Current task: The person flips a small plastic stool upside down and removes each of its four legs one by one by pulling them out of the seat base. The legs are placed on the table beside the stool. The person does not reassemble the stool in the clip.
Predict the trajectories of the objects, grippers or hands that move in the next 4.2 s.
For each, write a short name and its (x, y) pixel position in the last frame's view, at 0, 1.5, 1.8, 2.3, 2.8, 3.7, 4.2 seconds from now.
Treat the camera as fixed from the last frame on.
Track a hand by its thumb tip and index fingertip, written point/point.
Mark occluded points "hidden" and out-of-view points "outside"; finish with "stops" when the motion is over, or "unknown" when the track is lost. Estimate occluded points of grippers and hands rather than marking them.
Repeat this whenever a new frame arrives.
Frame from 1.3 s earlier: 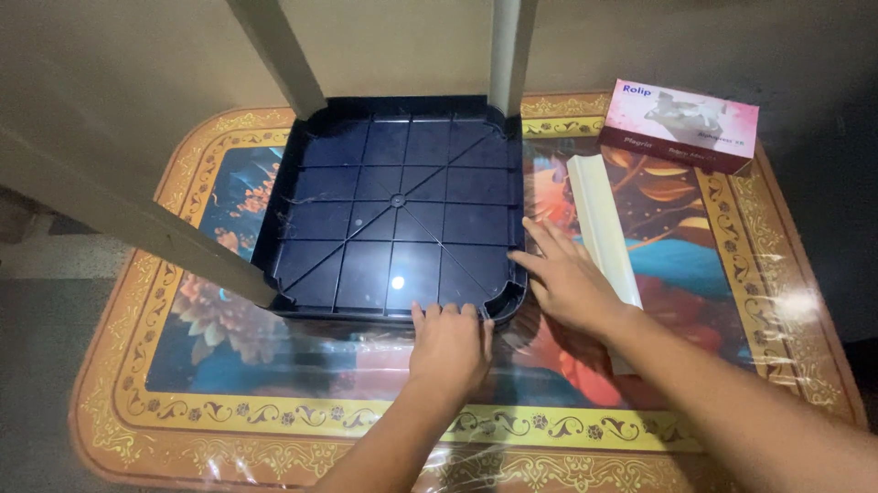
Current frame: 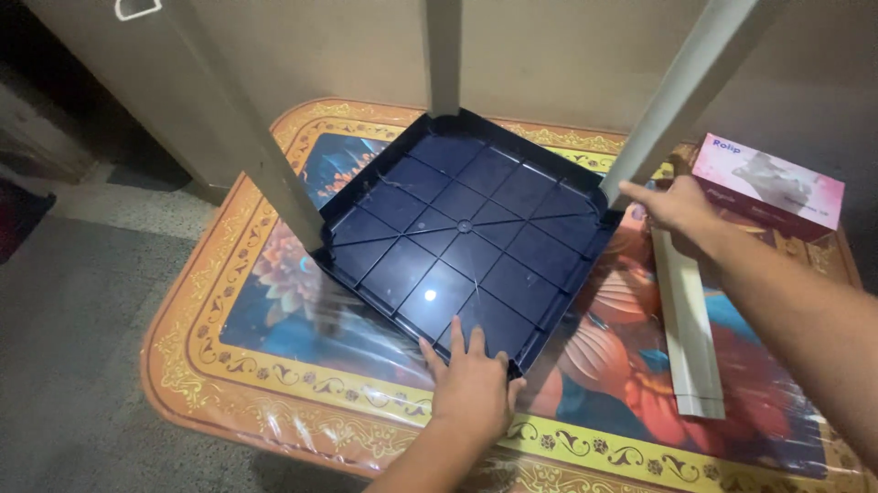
grey plastic stool leg: (682, 85) (714, 197) (719, 224) (705, 227) (699, 265) (693, 238) (678, 253)
grey plastic stool leg: (443, 48) (548, 75) (572, 80) (569, 79) (605, 86) (619, 55) (619, 55)
left hand: (519, 386)/(498, 365) (359, 377)/(374, 343) (347, 367)/(367, 329) (406, 352)/(423, 342) (380, 333)/(404, 321) (511, 366)/(519, 286) (526, 365)/(532, 290)
right hand: (622, 190)/(640, 182) (590, 281)/(624, 266) (584, 306)/(585, 319) (584, 295)/(603, 278) (566, 314)/(592, 306) (630, 263)/(723, 177) (613, 264)/(667, 208)

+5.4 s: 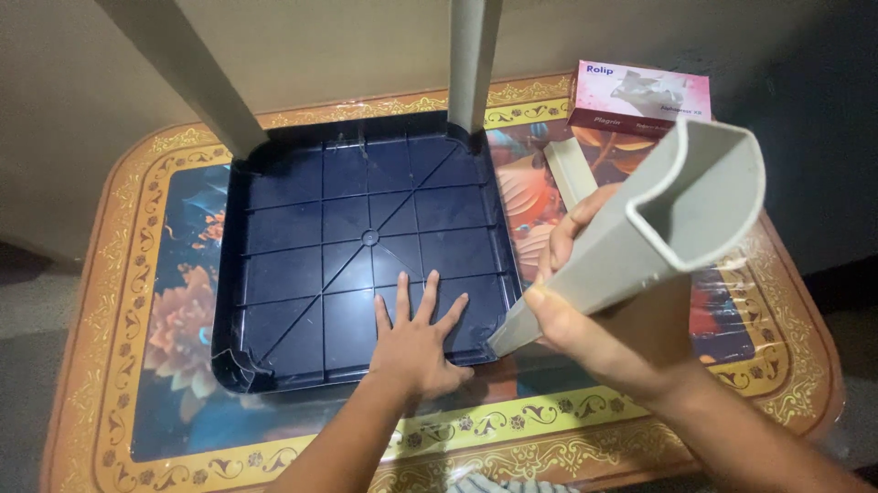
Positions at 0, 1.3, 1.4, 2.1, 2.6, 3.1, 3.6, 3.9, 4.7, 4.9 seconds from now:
grey plastic stool leg: (599, 267) (586, 283) (595, 266) (603, 299) (584, 281) (597, 261) (600, 285) (589, 274) (597, 259) (607, 258)
right hand: (541, 302)/(579, 228) (539, 302)/(581, 218) (557, 296)/(594, 216) (557, 329)/(607, 235) (534, 306)/(578, 225) (545, 282)/(589, 204) (521, 304)/(570, 231) (560, 311)/(631, 199) (549, 275)/(606, 190) (591, 266)/(662, 156)

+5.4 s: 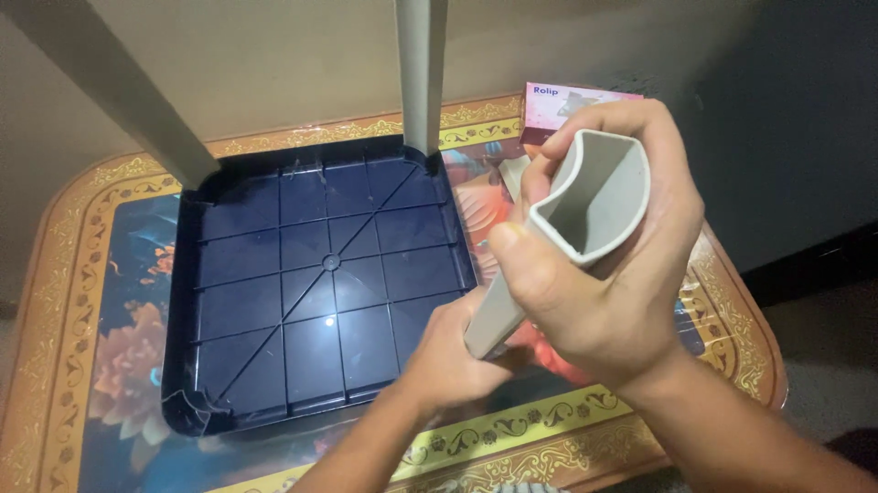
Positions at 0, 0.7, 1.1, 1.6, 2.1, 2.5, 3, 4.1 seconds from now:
grey plastic stool leg: (528, 267) (509, 296) (524, 270) (517, 296) (506, 281) (589, 284) (546, 262) (526, 211)
left hand: (519, 363)/(515, 313) (439, 399)/(449, 331) stops
right hand: (514, 240)/(565, 176) (494, 270)/(547, 192) (479, 279)/(539, 179) (467, 305)/(517, 224) (458, 285)/(521, 192) (545, 287)/(591, 216) (494, 268)/(556, 177) (479, 212)/(520, 103)

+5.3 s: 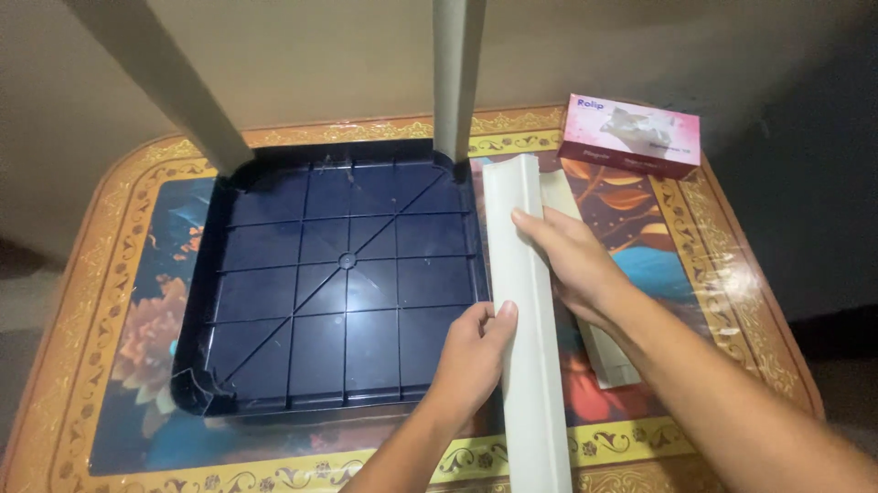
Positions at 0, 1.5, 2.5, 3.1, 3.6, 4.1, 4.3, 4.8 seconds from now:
navy plastic stool seat: (347, 263) (348, 262) (344, 264) (324, 288) (289, 299) (297, 290) (304, 291) (296, 296)
grey plastic stool leg: (528, 329) (548, 279) (527, 283) (457, 290) stops
grey plastic stool leg: (456, 71) (456, 71) (456, 71) (474, 93) (489, 108) (532, 164) (547, 188) (529, 246)
left hand: (511, 305)/(516, 326) (471, 331)/(453, 303) (500, 356)/(447, 304) (444, 429)/(441, 356) (357, 468)/(385, 417) (314, 477)/(328, 429) (361, 436)/(340, 388) (358, 424)/(379, 380)
right hand: (519, 217)/(501, 219) (541, 266)/(553, 266) (520, 279)/(524, 249) (509, 257)/(520, 234) (457, 207)/(465, 164) (469, 255)/(476, 238) (475, 281)/(488, 247) (473, 327)/(480, 293)

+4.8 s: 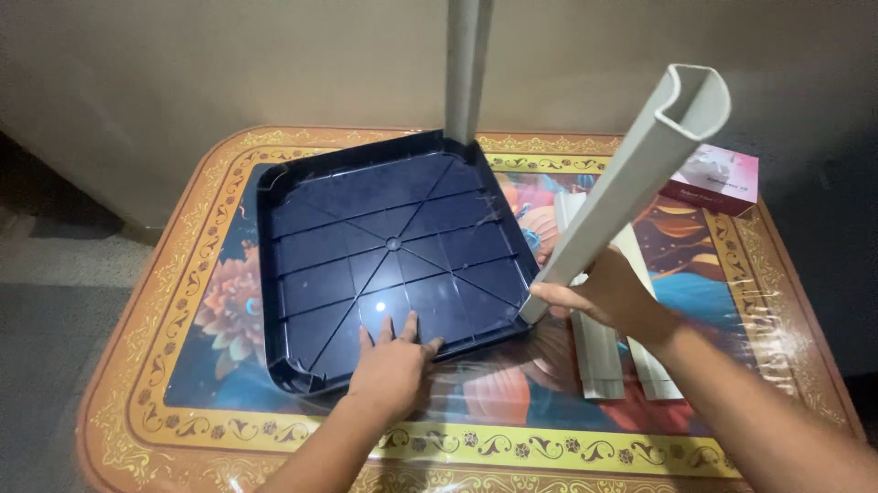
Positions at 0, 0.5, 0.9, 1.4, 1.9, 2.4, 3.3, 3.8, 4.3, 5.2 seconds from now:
navy plastic stool seat: (392, 246) (410, 233) (411, 232) (415, 230) (414, 231) (416, 231) (415, 229) (416, 226) (416, 231) (419, 232)
grey plastic stool leg: (613, 199) (608, 237) (603, 251) (601, 251) (606, 268) (619, 276) (601, 274) (612, 273) (605, 280) (621, 282)
left hand: (421, 373)/(440, 341) (394, 360)/(415, 325) (452, 364)/(450, 303) (484, 362)/(478, 306) (484, 369)/(483, 294) (487, 365)/(484, 293) (490, 367)/(486, 290) (488, 368)/(485, 291) (490, 371)/(486, 290) (482, 371)/(488, 292)
right hand: (538, 292)/(544, 267) (515, 315)/(534, 301) (511, 327)/(536, 299) (569, 257)/(631, 172) (567, 236)/(613, 187) (576, 242)/(624, 190) (554, 240)/(605, 190) (562, 243)/(616, 189) (551, 260)/(592, 215) (563, 258)/(606, 213)

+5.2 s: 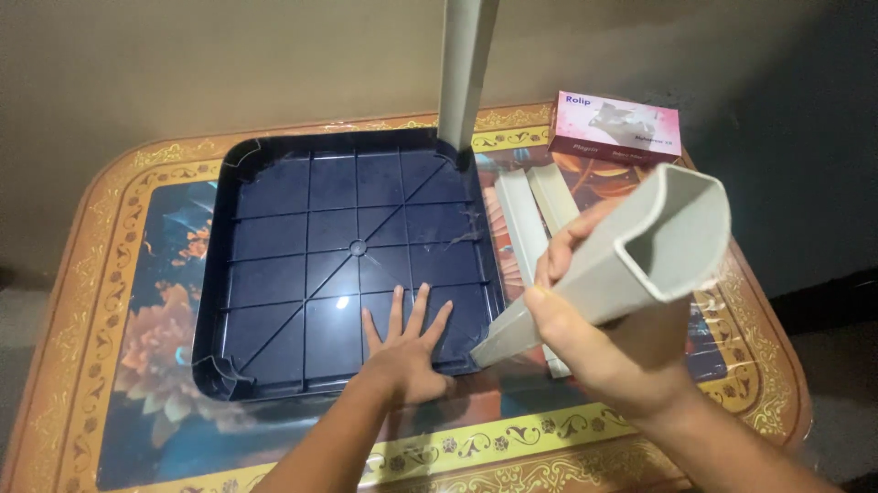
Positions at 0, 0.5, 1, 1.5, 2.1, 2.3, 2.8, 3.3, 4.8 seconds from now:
grey plastic stool leg: (587, 288) (563, 302) (559, 286) (573, 289) (573, 297) (587, 265) (578, 276) (584, 285) (588, 274)
right hand: (530, 294)/(571, 233) (513, 310)/(560, 247) (515, 299)/(552, 241) (518, 300)/(564, 223) (511, 304)/(554, 246) (527, 287)/(566, 225) (518, 321)/(564, 230) (501, 307)/(537, 261) (510, 309)/(542, 261)

